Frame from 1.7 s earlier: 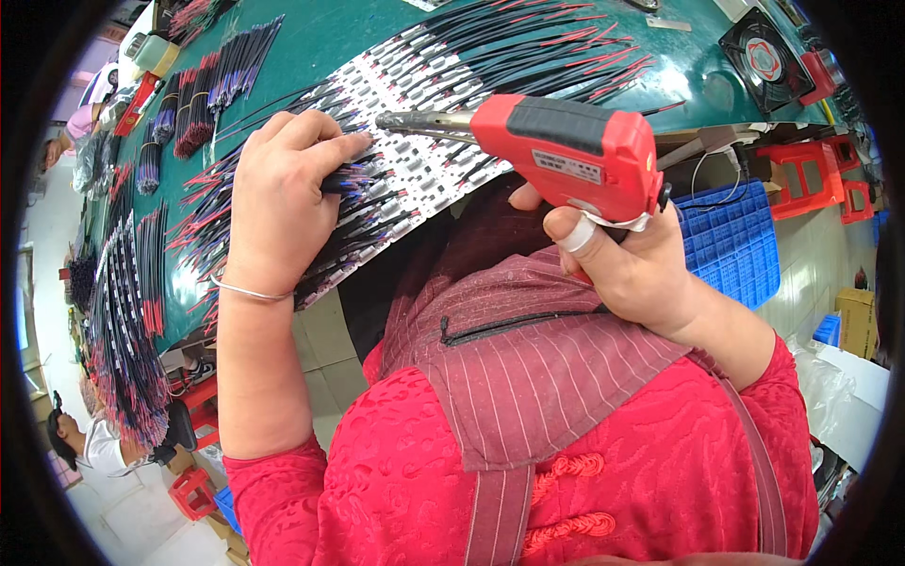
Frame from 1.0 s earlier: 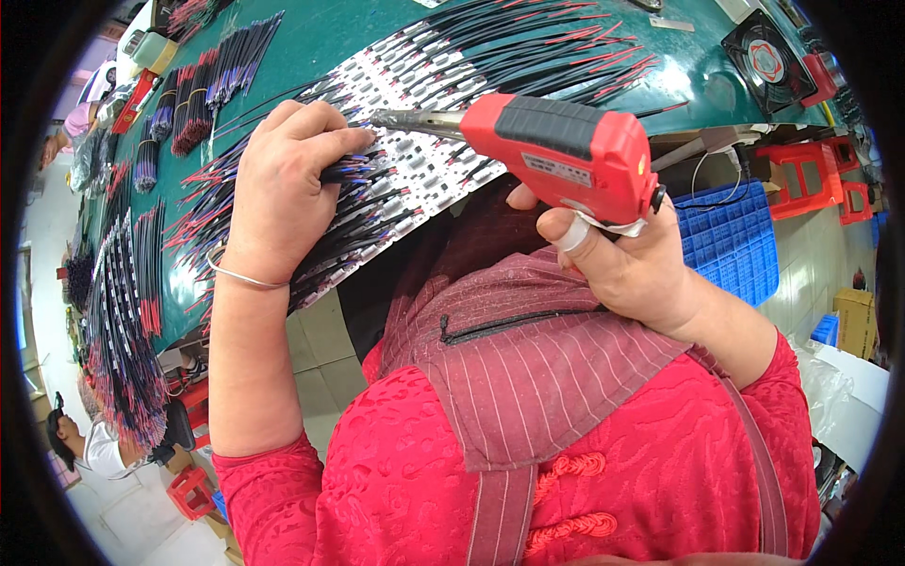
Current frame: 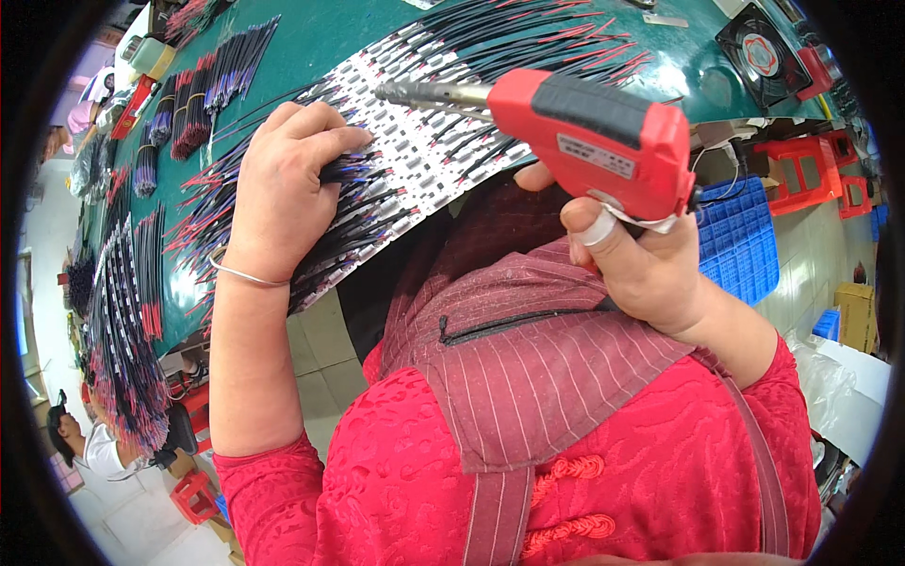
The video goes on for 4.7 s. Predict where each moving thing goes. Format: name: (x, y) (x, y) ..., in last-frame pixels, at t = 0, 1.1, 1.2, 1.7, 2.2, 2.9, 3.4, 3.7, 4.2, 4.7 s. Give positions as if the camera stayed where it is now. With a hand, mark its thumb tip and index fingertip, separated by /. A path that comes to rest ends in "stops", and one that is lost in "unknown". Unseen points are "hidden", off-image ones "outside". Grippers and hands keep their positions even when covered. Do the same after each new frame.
red soldering gun: (591, 137) (608, 158) (619, 163) (606, 179) (600, 179) (581, 184) (572, 188) (589, 175) stops
bunch of black wires with blue tips: (337, 170) (291, 199) (320, 203) (353, 209) (366, 202) (375, 202) (377, 202) (377, 201) (374, 203) (353, 192)
left hand: (326, 168)/(361, 140) (264, 164)/(291, 82) (291, 179)/(327, 94) (333, 182)/(357, 146) (346, 192)/(369, 159) (340, 198)/(372, 157) (342, 197)/(371, 158) (341, 196)/(371, 156) (350, 190)/(370, 165) (324, 196)/(365, 154)
right hand: (562, 216)/(553, 161) (588, 229)/(571, 165) (594, 236)/(577, 168) (584, 254)/(571, 183) (577, 259)/(563, 190) (560, 259)/(549, 198) (554, 261)/(544, 207) (560, 259)/(551, 193) (577, 251)/(563, 187) (576, 258)/(565, 209)

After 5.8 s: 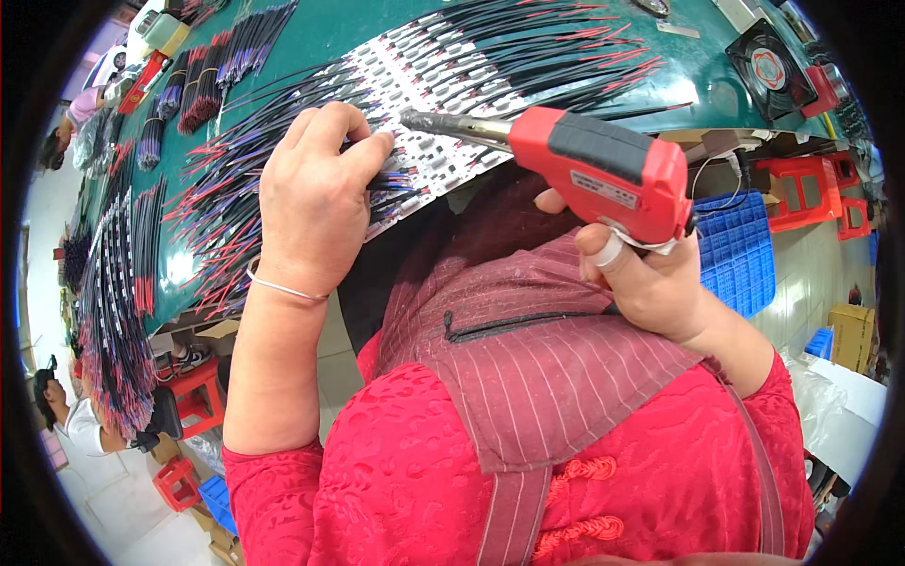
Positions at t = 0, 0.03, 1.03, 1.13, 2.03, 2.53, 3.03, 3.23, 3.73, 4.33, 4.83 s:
red soldering gun: (601, 168) (599, 169) (582, 170) (580, 171) (629, 168) (642, 168) (653, 176) (651, 178) (644, 184) (624, 194) (607, 193)
bunch of black wires with blue tips: hidden hidden (372, 171) (374, 171) (367, 185) (361, 201) (387, 208) (378, 211) (385, 199) (399, 195) (399, 194)
right hand: (581, 240)/(571, 185) (580, 239)/(568, 185) (563, 246)/(558, 198) (568, 243)/(562, 193) (603, 238)/(596, 179) (618, 233)/(603, 185) (629, 241)/(613, 182) (626, 244)/(609, 188) (625, 253)/(610, 190) (606, 270)/(592, 211) (589, 272)/(579, 203)

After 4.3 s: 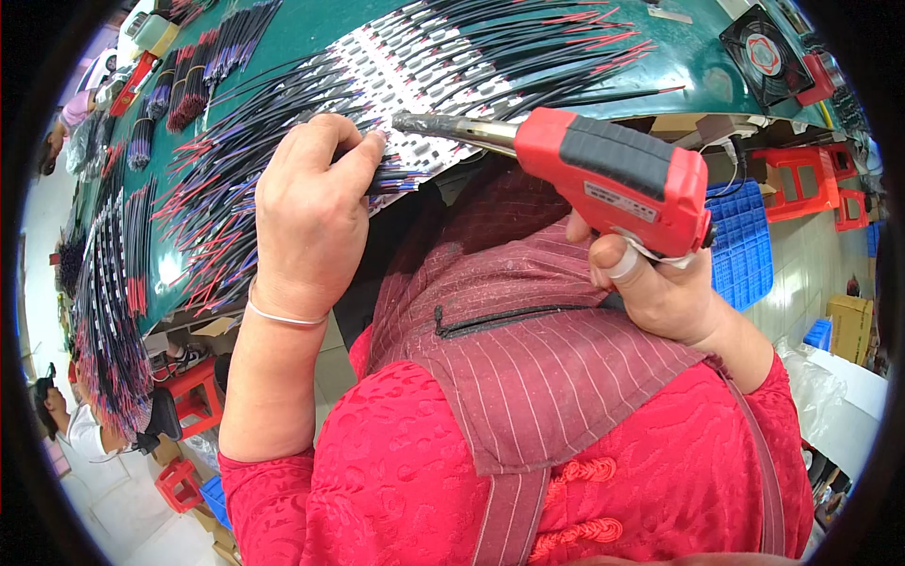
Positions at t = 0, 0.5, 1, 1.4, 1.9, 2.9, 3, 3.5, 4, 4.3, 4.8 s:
red soldering gun: (612, 174) (594, 173) (589, 178) (583, 179) (612, 171) (604, 173) (602, 174) (594, 178) (622, 172) (603, 175) (587, 176)
bunch of black wires with blue tips: (382, 183) (382, 183) (383, 183) (382, 183) (379, 182) (368, 182) (369, 182) (370, 185) (377, 185) (377, 186) (365, 175)
right hand: (595, 254)/(579, 193) (577, 256)/(564, 185) (569, 257)/(563, 195) (567, 253)/(563, 192) (579, 250)/(569, 182) (586, 250)/(572, 198) (583, 249)/(572, 198) (567, 253)/(563, 199) (588, 255)/(578, 192) (580, 252)/(570, 200) (572, 250)/(566, 200)

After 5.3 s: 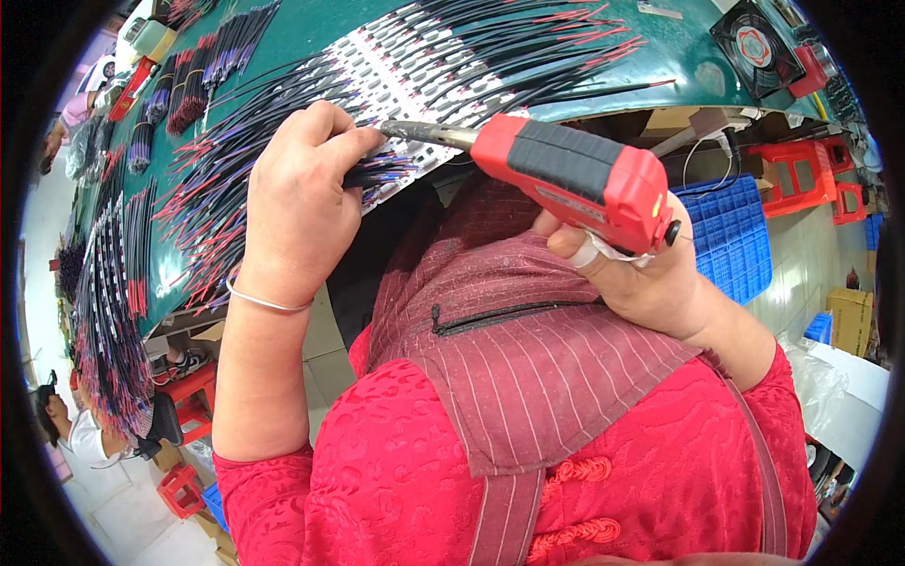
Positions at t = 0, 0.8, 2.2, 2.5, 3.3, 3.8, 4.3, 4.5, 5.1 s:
red soldering gun: (570, 175) (607, 155) (637, 188) (621, 188) (607, 188) (601, 190) (617, 188) (614, 189) (609, 192)
bunch of black wires with blue tips: (361, 173) (361, 173) (382, 221) (392, 206) (399, 207) (402, 207) (398, 205) (397, 204) (386, 199)
left hand: (342, 172)/(372, 141) (339, 175)/(372, 140) (352, 196)/(376, 160) (363, 191)/(384, 161) (369, 186)/(388, 162) (371, 186)/(386, 163) unknown
right hand: (564, 244)/(553, 186) (587, 230)/(573, 163) (605, 263)/(598, 189) (594, 266)/(586, 204) (586, 262)/(579, 202) (582, 268)/(574, 207) (588, 267)/(579, 197) (594, 259)/(579, 195) (584, 259)/(579, 208)

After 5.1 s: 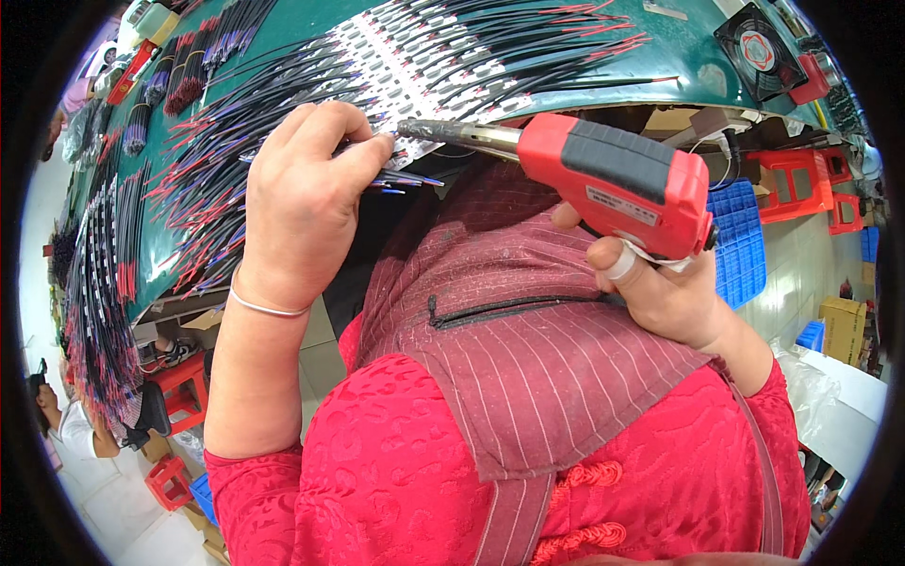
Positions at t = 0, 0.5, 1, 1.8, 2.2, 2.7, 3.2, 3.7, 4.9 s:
red soldering gun: (614, 180) (610, 184) (623, 175) (602, 174) (594, 183) (587, 177) (635, 167) (639, 171) (626, 176)
bunch of black wires with blue tips: (385, 180) (392, 181) (391, 183) (376, 177) (376, 177) (377, 176) (376, 173) (374, 195) (405, 196)
left hand: (367, 158)/(383, 146) (375, 158)/(382, 150) (373, 161)/(384, 147) (355, 161)/(385, 137) (355, 161)/(387, 138) (354, 160)/(387, 137) (350, 165)/(389, 132) (339, 177)/(383, 142) (374, 169)/(388, 142)
right hand: (587, 247)/(583, 195) (589, 263)/(583, 203) (594, 255)/(588, 179) (579, 253)/(576, 199) (578, 259)/(576, 209) (576, 254)/(569, 208) (602, 246)/(595, 187) (604, 250)/(600, 179) (597, 253)/(587, 188)

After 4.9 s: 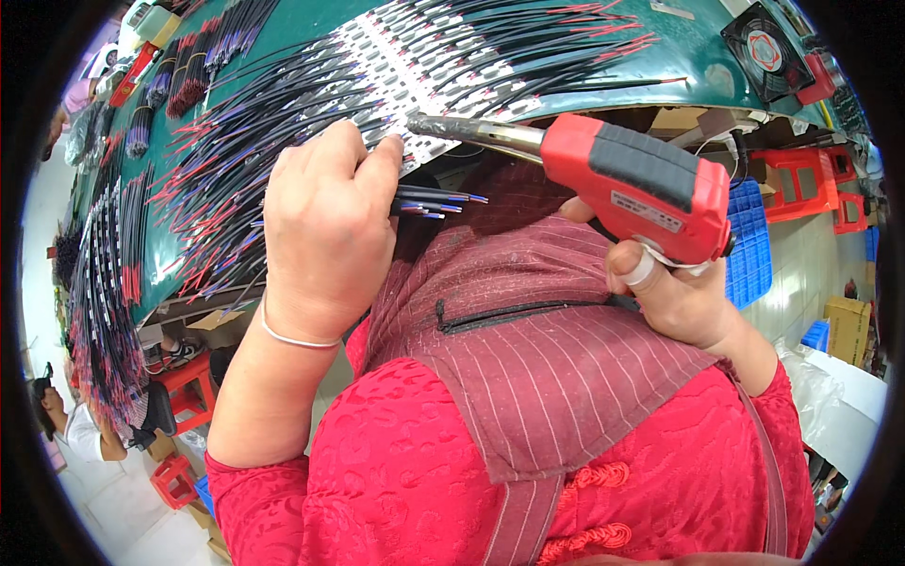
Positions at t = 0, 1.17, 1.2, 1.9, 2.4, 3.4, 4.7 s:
red soldering gun: (636, 183) (615, 189) (615, 190) (641, 174) (642, 181) (626, 182) (636, 171)
bunch of black wires with blue tips: (413, 201) (409, 183) (407, 183) (406, 176) (395, 192) (411, 184) (409, 175)
left hand: (380, 173)/(395, 146) (381, 179)/(392, 146) (381, 180)/(392, 145) (375, 181)/(388, 147) (361, 185)/(389, 151) (381, 195)/(396, 149) (384, 187)/(393, 147)
right hand: (606, 260)/(597, 195) (585, 260)/(585, 204) (584, 259)/(584, 201) (606, 255)/(602, 182) (611, 257)/(603, 185) (596, 261)/(588, 194) (607, 249)/(598, 186)

